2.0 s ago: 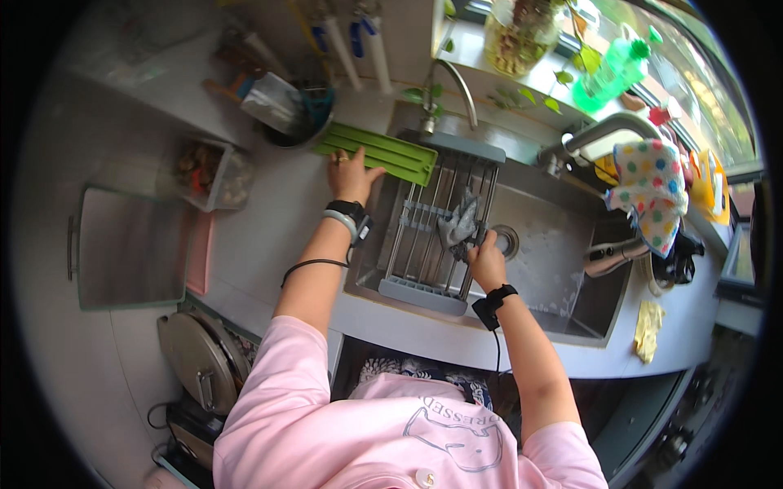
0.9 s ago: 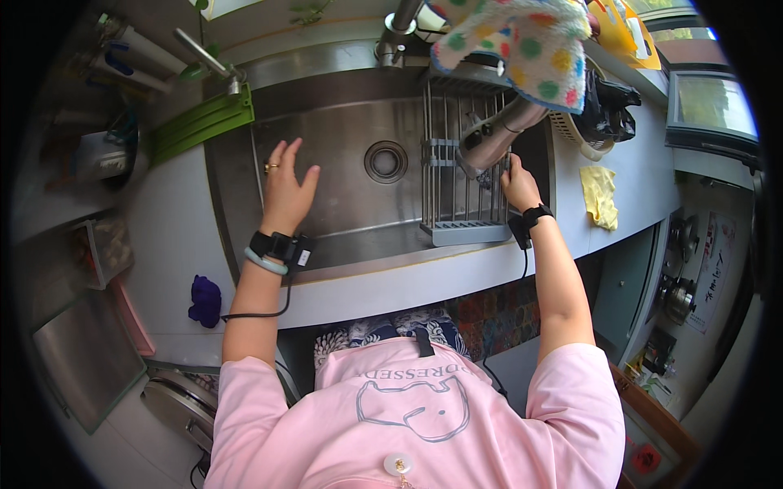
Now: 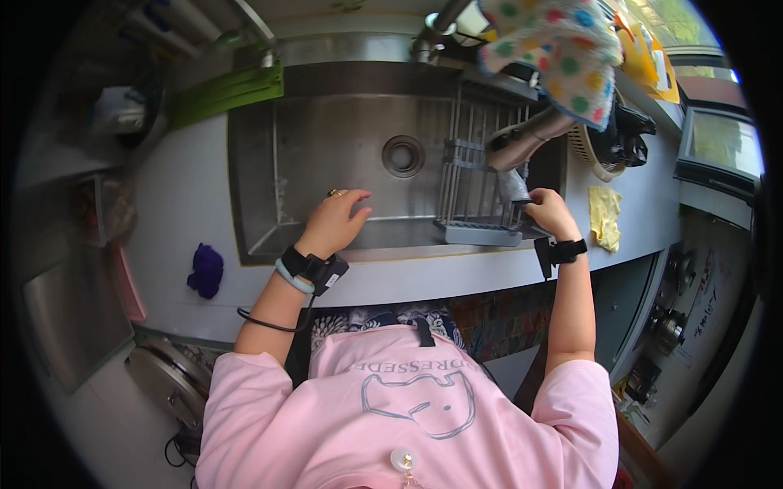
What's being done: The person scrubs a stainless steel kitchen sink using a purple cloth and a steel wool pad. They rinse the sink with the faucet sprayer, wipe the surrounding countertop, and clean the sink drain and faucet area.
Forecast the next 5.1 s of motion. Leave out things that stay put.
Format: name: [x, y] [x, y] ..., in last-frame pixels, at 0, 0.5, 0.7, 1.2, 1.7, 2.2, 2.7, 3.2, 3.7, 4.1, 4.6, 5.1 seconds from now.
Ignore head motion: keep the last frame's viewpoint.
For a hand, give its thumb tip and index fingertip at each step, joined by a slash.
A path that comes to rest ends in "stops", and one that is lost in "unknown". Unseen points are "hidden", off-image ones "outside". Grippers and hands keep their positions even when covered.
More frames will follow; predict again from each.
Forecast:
steel wool pad: [522, 205] [500, 241] [528, 247] [585, 276] [372, 216] [293, 102] [281, 132] [286, 220] [347, 173] [280, 225] [287, 125] [270, 130]
gray dishcloth: [510, 183] [495, 203] [491, 191] [471, 166] hidden hidden hidden [467, 178] stops
left hand: [368, 208]/[368, 194] [477, 193]/[488, 191] [474, 170]/[479, 168] [459, 149]/[463, 144] [392, 214]/[390, 192] [372, 226]/[337, 200] [381, 231]/[384, 215] [379, 272]/[391, 253] [445, 266]/[456, 246] [402, 276]/[410, 251] [394, 275]/[408, 249] [347, 273]/[362, 257]
right hand: [525, 206]/[525, 194] [515, 224]/[509, 202] [538, 242]/[536, 225] [595, 269]/[595, 267] [429, 199]/[427, 184] [308, 107]/[309, 97] [297, 120]/[290, 118] [300, 219]/[292, 223] [383, 170]/[380, 165] [297, 223]/[290, 226] [291, 122]/[295, 114] [264, 134]/[265, 139]

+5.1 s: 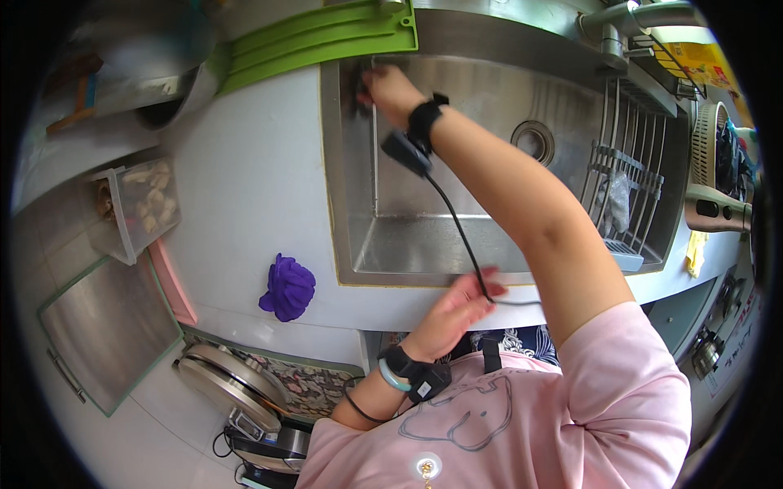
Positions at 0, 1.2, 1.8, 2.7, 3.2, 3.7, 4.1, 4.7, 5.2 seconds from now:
steel wool pad: [362, 93] [354, 166] [359, 91] [381, 230] [381, 257] [370, 270] [378, 220] [378, 123] [392, 65]
left hand: [486, 302]/[500, 278] [496, 334]/[505, 331] [490, 299]/[501, 297] [518, 328]/[526, 327] [524, 340]/[527, 339] [526, 335]/[535, 329] [391, 313]/[382, 294] [364, 308]/[328, 269] [364, 310]/[329, 271]
right hand: [357, 98]/[357, 105] [343, 153]/[351, 137] [347, 102]/[349, 105] [388, 232]/[377, 231] [400, 248]/[385, 253] [389, 260]/[371, 259] [384, 217]/[380, 213] [385, 137]/[380, 127] [408, 74]/[402, 65]

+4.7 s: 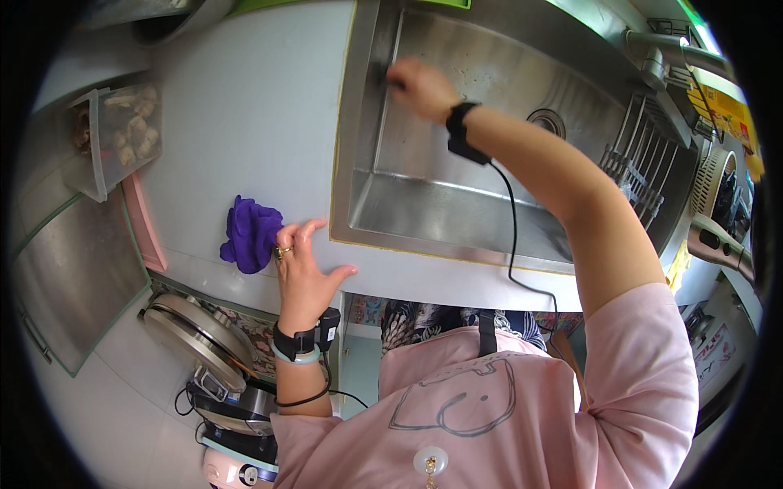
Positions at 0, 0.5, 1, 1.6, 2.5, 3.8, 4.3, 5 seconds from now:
steel wool pad: [394, 77] [418, 24] [426, 50] [411, 108] [525, 213] [365, 201] [471, 67] [454, 20]
right hand: [398, 93]/[395, 82] [433, 36]/[428, 27] [447, 65]/[436, 54] [438, 115]/[433, 102] [525, 216]/[528, 216] [400, 218]/[383, 208] [470, 63]/[469, 65] [461, 33]/[458, 33]

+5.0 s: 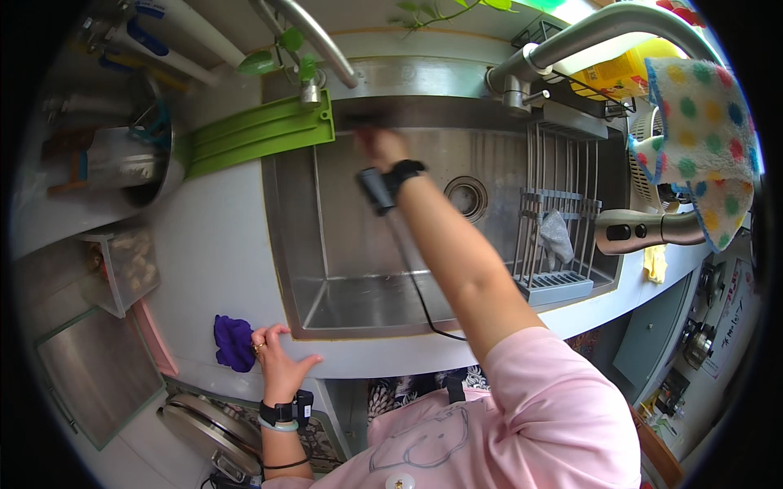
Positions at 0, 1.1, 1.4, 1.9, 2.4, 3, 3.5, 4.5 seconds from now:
steel wool pad: [360, 123] [406, 95] [467, 98] [446, 103] [387, 116] [380, 130] [331, 136] hidden
right hand: [368, 133]/[367, 133] [414, 90]/[420, 102] [481, 96]/[482, 107] [461, 103]/[460, 107] [401, 117]/[401, 117] [397, 134]/[395, 136] [332, 130]/[332, 129] [317, 110]/[318, 113]

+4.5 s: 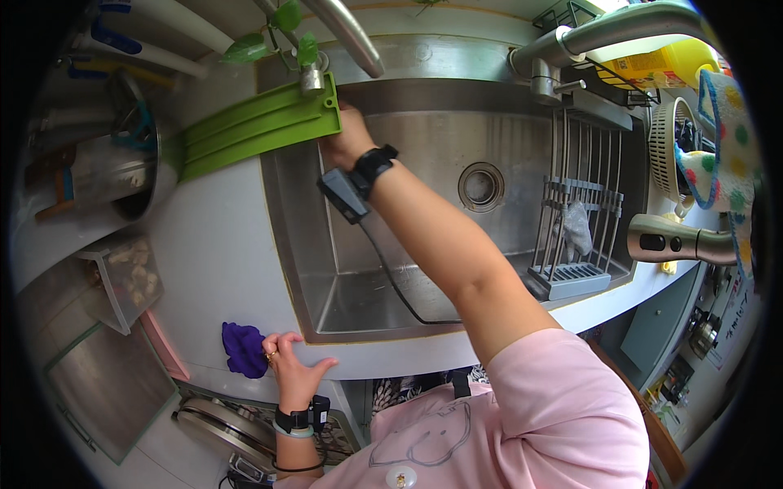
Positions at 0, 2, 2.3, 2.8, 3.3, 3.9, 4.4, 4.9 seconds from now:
green silicone splash guard: [259, 125] [206, 133] [222, 117] stops
steel wool pad: hidden [337, 115] [341, 114] [341, 115] [290, 121] [306, 129] [282, 122] [292, 146]
left hand: [332, 362]/[297, 339] [260, 78]/[255, 67] [209, 188]/[204, 182] [168, 187]/[171, 175] [211, 225]/[194, 207] [287, 344]/[216, 294] stops
right hand: [320, 96]/[320, 99] [351, 104]/[357, 99] [355, 104]/[359, 98] [353, 105]/[357, 101] [287, 114]/[290, 113] [299, 114]/[302, 118] [275, 106]/[283, 112] [283, 135]/[283, 133]

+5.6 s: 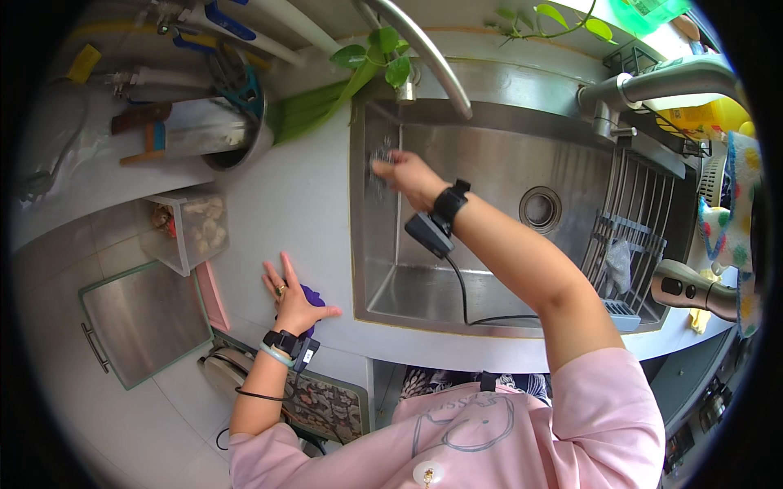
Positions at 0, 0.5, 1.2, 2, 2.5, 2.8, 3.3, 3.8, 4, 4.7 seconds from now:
steel wool pad: [380, 167] [374, 121] [393, 117] [416, 111] [429, 114] [453, 112] [499, 122] [491, 117] [507, 122] [561, 143]
right hand: [372, 161]/[373, 164] [383, 133]/[387, 118] [389, 116]/[397, 118] [428, 110]/[425, 111] [449, 105]/[449, 111] [450, 111]/[448, 115] [508, 113]/[506, 113] [498, 115]/[497, 116] [506, 115]/[505, 120] [540, 148]/[546, 147]

